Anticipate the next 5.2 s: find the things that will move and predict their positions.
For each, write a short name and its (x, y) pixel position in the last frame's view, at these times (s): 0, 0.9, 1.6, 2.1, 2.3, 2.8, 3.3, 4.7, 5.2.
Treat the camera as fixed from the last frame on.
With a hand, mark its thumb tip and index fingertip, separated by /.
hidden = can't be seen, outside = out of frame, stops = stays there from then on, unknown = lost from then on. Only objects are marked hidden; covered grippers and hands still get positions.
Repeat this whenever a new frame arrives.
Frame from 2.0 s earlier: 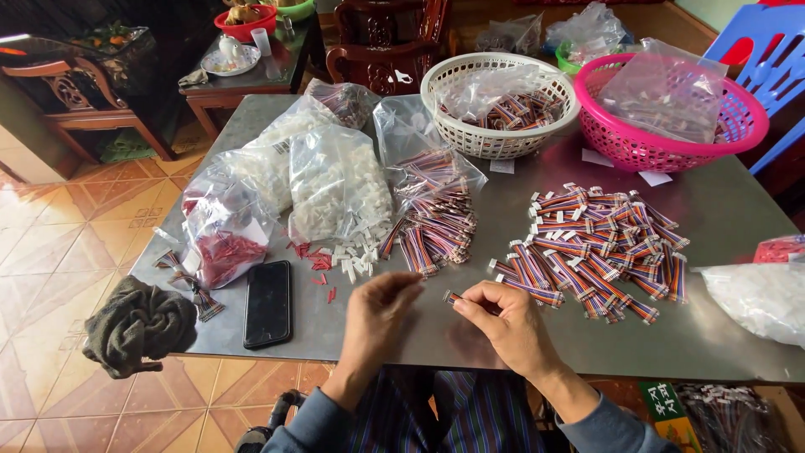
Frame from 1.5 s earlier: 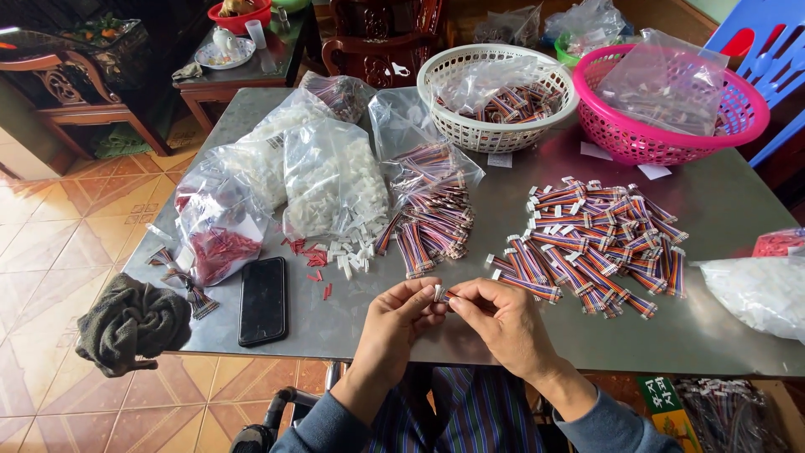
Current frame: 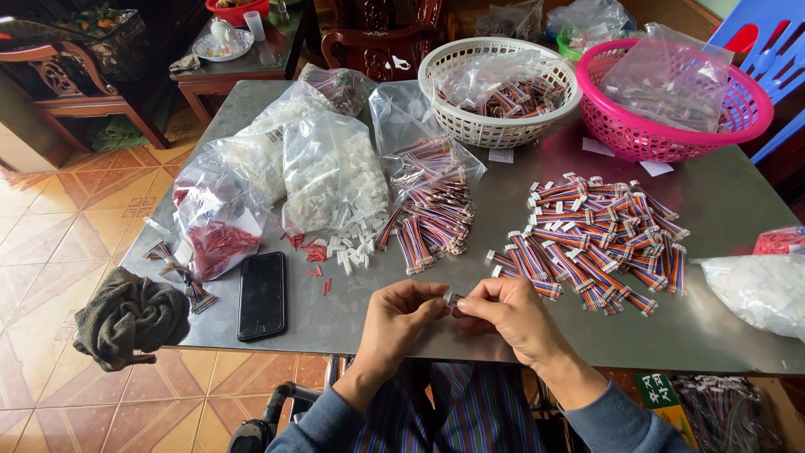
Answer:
multicolored ribbon cable: (465, 303) (461, 302) (460, 301) (454, 296) (447, 299) (452, 301) (466, 305) (498, 286) (497, 283)
small white connector housing: (449, 298) (447, 297) (445, 295) (439, 291) (441, 292) (446, 295) (451, 299) (476, 274) (475, 271)
left hand: (443, 301)/(447, 290) (442, 300)/(445, 286) (439, 298)/(443, 286) (432, 283)/(442, 276) (435, 284)/(436, 299) (433, 282)/(429, 302) (442, 285)/(438, 303) (377, 230)/(373, 232) (366, 207)/(380, 195)
right hand: (456, 304)/(458, 313) (455, 305)/(457, 317) (454, 299)/(453, 306) (454, 299)/(456, 309) (444, 299)/(442, 312) (439, 301)/(441, 317) (447, 308)/(451, 321) (475, 287)/(474, 293) (474, 286)/(473, 291)

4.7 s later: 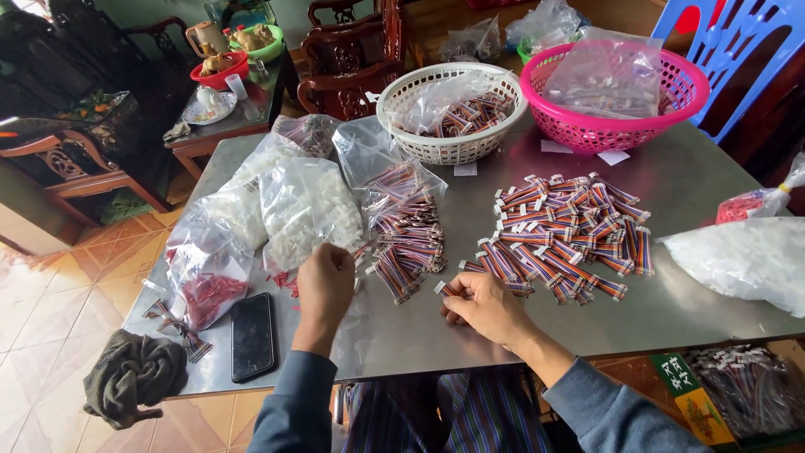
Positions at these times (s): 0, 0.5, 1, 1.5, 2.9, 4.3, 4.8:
multicolored ribbon cable: (455, 294) (453, 292) (475, 272) (468, 297) (468, 297) (468, 297) hidden
multicolored ribbon cable: (361, 252) (355, 244) (389, 288) (411, 299) (426, 344) (425, 311) (414, 309)
small white connector housing: (440, 287) (439, 284) (458, 266) (446, 285) stops
left hand: (347, 260)/(345, 262) (330, 241)/(341, 228) (396, 313)/(384, 294) (414, 322)/(396, 299) (417, 321)/(416, 325) (400, 313)/(393, 315) (393, 301)/(403, 291)
right hand: (442, 299)/(443, 305) (441, 298)/(441, 303) (466, 278)/(467, 284) (406, 325)/(405, 322) (407, 332)/(424, 345) (416, 312)/(424, 327) (413, 312)/(408, 315)

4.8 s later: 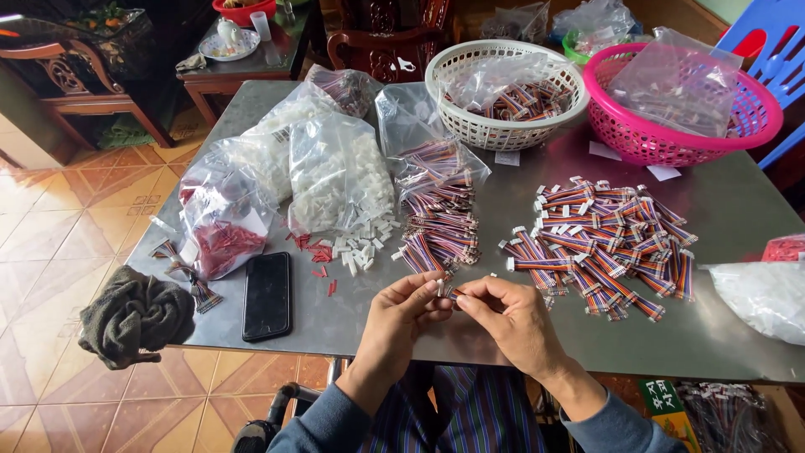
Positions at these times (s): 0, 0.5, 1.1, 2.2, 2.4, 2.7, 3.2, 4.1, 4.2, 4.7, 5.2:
multicolored ribbon cable: (460, 297) (463, 298) (466, 301) (468, 303) (468, 303) (468, 304) (466, 302) (458, 302) (459, 304) (463, 306) (476, 302)
small white connector housing: (440, 288) (445, 293) (449, 295) (451, 297) (452, 298) (452, 298) (452, 298) hidden hidden hidden (471, 291)
left hand: (436, 285)/(445, 275) (441, 287)/(448, 281) (442, 296)/(451, 284) (445, 297)/(453, 290) (444, 297)/(453, 289) (444, 302)/(452, 289) (444, 301)/(452, 288) (447, 291)/(448, 305) (447, 290)/(444, 308) (448, 290)/(443, 309) (458, 290)/(450, 303)
right hand: (460, 301)/(452, 302) (458, 302)/(455, 306) (460, 301)/(464, 320) (458, 302)/(460, 313) (457, 304)/(463, 319) (462, 306)/(460, 314) (461, 302)/(457, 308) (453, 299)/(450, 315) (454, 302)/(450, 317) (453, 308)/(455, 317) (466, 302)/(464, 313)

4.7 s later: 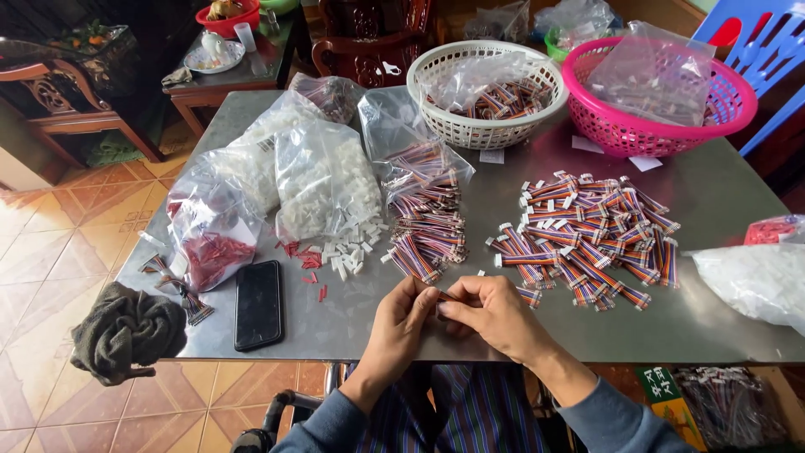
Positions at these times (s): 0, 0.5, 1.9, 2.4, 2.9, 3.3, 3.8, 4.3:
multicolored ribbon cable: (449, 305) (465, 299) (526, 292) stops
multicolored ribbon cable: hidden hidden (414, 268) (451, 281) (456, 300) (446, 323) (449, 326) (454, 327)
small white connector housing: hidden (450, 288) hidden (489, 273) stops
left hand: (433, 289)/(430, 308) (444, 288)/(437, 302) (414, 291)/(419, 291) (446, 307)/(451, 315) (453, 321)/(455, 327) (441, 298)/(439, 301) stops
right hand: (439, 306)/(441, 316) (452, 300)/(450, 311) (441, 295)/(440, 273) (441, 301)/(441, 309) (447, 291)/(451, 298) (429, 309)/(430, 322) (432, 313)/(427, 323) (437, 313)/(440, 327)

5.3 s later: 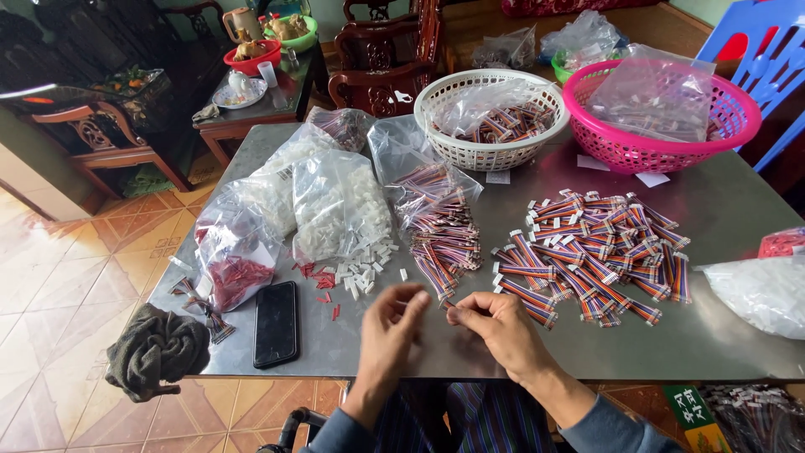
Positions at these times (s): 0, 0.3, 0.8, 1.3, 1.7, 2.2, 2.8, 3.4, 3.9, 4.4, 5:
multicolored ribbon cable: (463, 312) (463, 315) (463, 309) (446, 309) (450, 310) (451, 314) (461, 318) (457, 317) (456, 317) (454, 317) (451, 313)
small white connector housing: (404, 274) (410, 285) (422, 305) (433, 306) (434, 309) (436, 312) (446, 316) (443, 314) (442, 314) stops
left hand: (427, 296)/(428, 291) (407, 274)/(398, 279) (418, 307)/(425, 305) (427, 303)/(436, 297) (429, 304)/(436, 300) (430, 306)/(439, 304) (440, 318)/(444, 310) (438, 317)/(443, 309) (437, 316)/(443, 308) (436, 315)/(441, 308) (433, 309)/(439, 306)
right hand: (447, 311)/(447, 319) (452, 315)/(453, 327) (455, 310)/(457, 322) (443, 316)/(441, 323) (444, 316)/(442, 323) (446, 316)/(452, 333) (454, 318)/(458, 334) (450, 318)/(455, 333) (448, 323)/(449, 333) (448, 317)/(450, 328) (448, 317)/(461, 329)

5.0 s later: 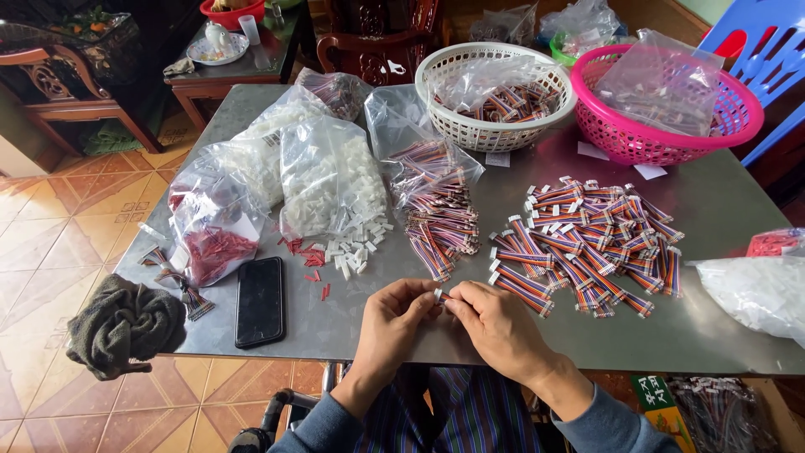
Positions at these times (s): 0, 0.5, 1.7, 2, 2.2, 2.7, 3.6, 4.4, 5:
multicolored ribbon cable: (453, 299) (449, 304) (523, 278) (518, 278) (518, 276) (524, 291) stops
multicolored ribbon cable: hidden hidden hidden (425, 277) (416, 287) (451, 283) (460, 315) (453, 334) (461, 338)
small white connector housing: (438, 294) hidden (501, 266) (498, 277) (498, 278) hidden hidden hidden hidden
left hand: (432, 293)/(438, 291) (439, 294)/(442, 308) (465, 260)/(429, 263) (432, 257)/(428, 264) (429, 270)/(421, 269) (448, 313)/(429, 293) (450, 305)/(437, 296) (447, 306)/(442, 306) (448, 307)/(440, 313)
right hand: (448, 303)/(461, 316) (445, 302)/(447, 318) (509, 284)/(515, 270) (502, 287)/(503, 268) (497, 288)/(509, 267) (441, 313)/(435, 305) (451, 305)/(450, 305) (444, 318)/(449, 332) (439, 322)/(447, 334)

